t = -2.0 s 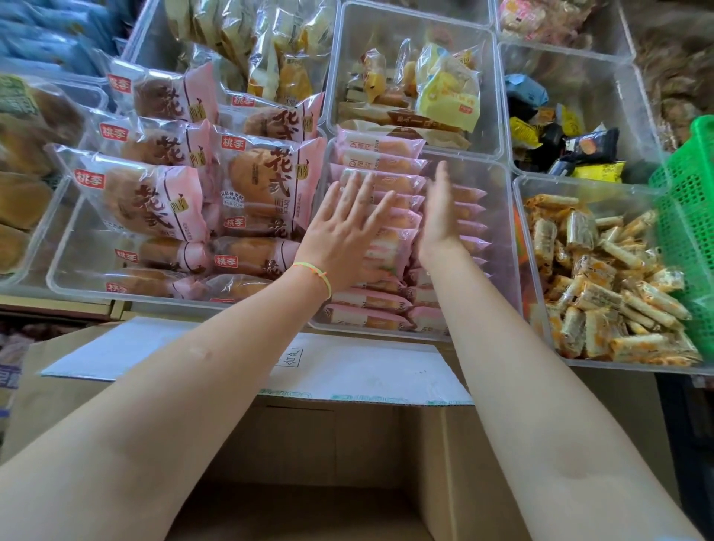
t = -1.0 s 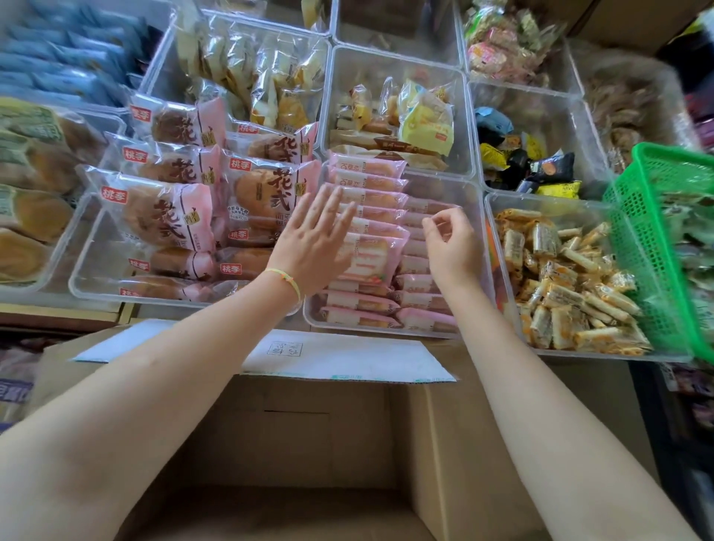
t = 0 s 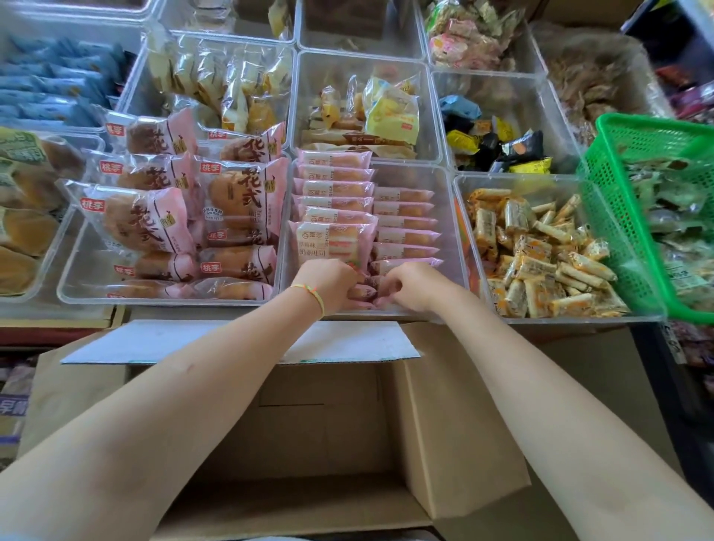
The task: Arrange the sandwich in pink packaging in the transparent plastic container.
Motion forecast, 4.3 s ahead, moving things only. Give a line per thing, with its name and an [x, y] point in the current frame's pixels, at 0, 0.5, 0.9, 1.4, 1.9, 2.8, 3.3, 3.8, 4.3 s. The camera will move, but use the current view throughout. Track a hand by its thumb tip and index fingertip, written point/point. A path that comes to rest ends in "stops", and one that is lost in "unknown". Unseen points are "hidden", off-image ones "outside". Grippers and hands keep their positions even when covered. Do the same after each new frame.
left hand: [367, 297]/[349, 286] [350, 278]/[336, 287] [325, 262]/[337, 227] [341, 261]/[355, 216] [346, 251]/[340, 205] [349, 253]/[356, 214] [349, 256]/[363, 220] [350, 258]/[353, 213] [346, 254]/[343, 210]
right hand: [392, 292]/[378, 294] [394, 291]/[385, 292] [382, 226]/[372, 227] [356, 220]/[373, 219] [365, 211]/[374, 213] [367, 239]/[371, 227] [375, 234]/[375, 231] [371, 248]/[373, 247] [370, 241]/[370, 228]

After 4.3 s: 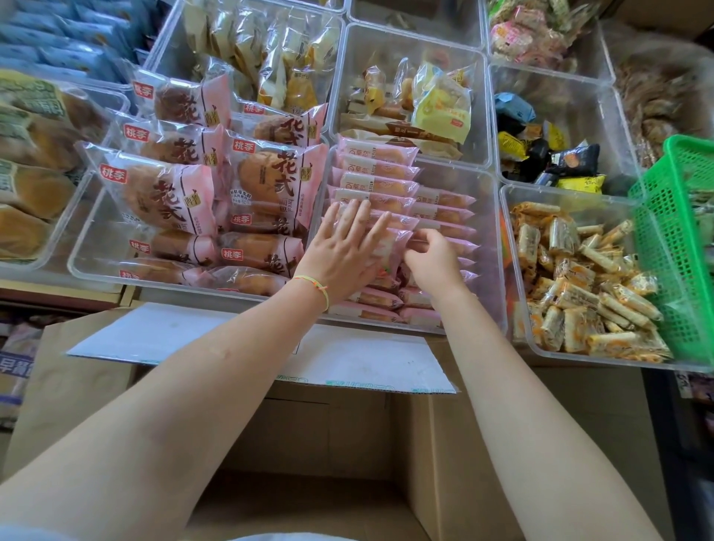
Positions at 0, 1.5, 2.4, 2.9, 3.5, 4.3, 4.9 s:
left hand: [379, 259]/[382, 211] [365, 242]/[392, 194] [391, 259]/[410, 209] [409, 287]/[416, 279] [409, 270]/[409, 279] [395, 265]/[393, 210] [386, 271]/[392, 214]
right hand: [406, 247]/[407, 232] [409, 152]/[397, 172] [414, 283]/[427, 232] [476, 277]/[460, 273] [485, 294]/[472, 287] [434, 235]/[424, 223] [422, 236]/[409, 235]

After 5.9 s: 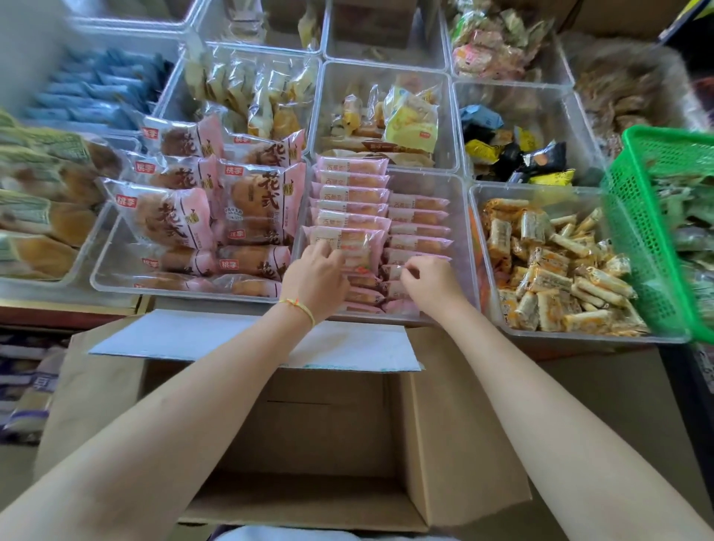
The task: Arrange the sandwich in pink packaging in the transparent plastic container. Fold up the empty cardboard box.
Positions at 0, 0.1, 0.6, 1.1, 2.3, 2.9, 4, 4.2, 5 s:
empty cardboard box: [301, 429] [301, 429] [301, 429] [301, 429] [301, 429] [301, 429] [301, 429] [301, 429] outside
left hand: [341, 270]/[337, 266] [342, 269]/[339, 270] [352, 279]/[362, 261] [347, 261]/[349, 253] [353, 252]/[348, 207] [355, 254]/[360, 197] [220, 344]/[212, 369] [180, 429]/[159, 461] outside
right hand: [406, 270]/[403, 283] [396, 258]/[391, 263] [364, 247]/[373, 216] [385, 239]/[386, 240] [390, 201]/[384, 206] [392, 174]/[385, 190] [252, 357]/[239, 394] [197, 511]/[229, 475] outside

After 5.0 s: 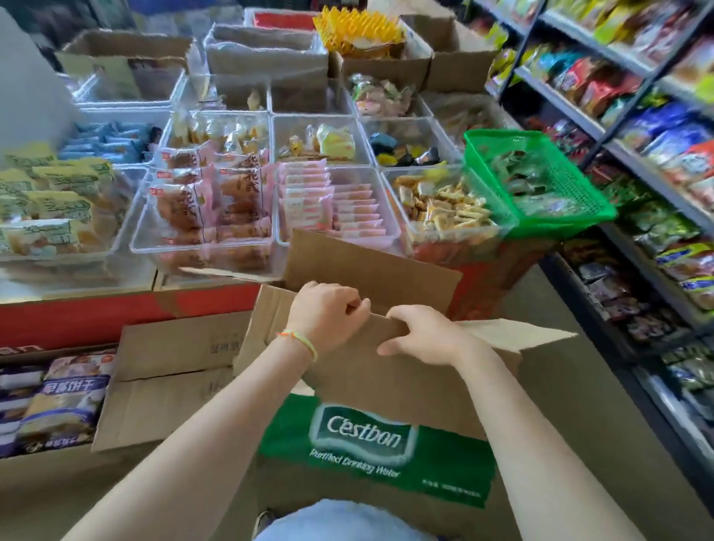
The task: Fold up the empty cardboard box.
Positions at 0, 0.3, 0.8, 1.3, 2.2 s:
empty cardboard box: [377, 385] [500, 389] [626, 363] outside [639, 197]
left hand: [366, 296]/[344, 316] [546, 318]/[532, 318] [650, 293]/[636, 288] outside [662, 184]/[647, 186]
right hand: [373, 346]/[381, 339] [555, 338]/[560, 346] [662, 307]/[679, 316] outside outside

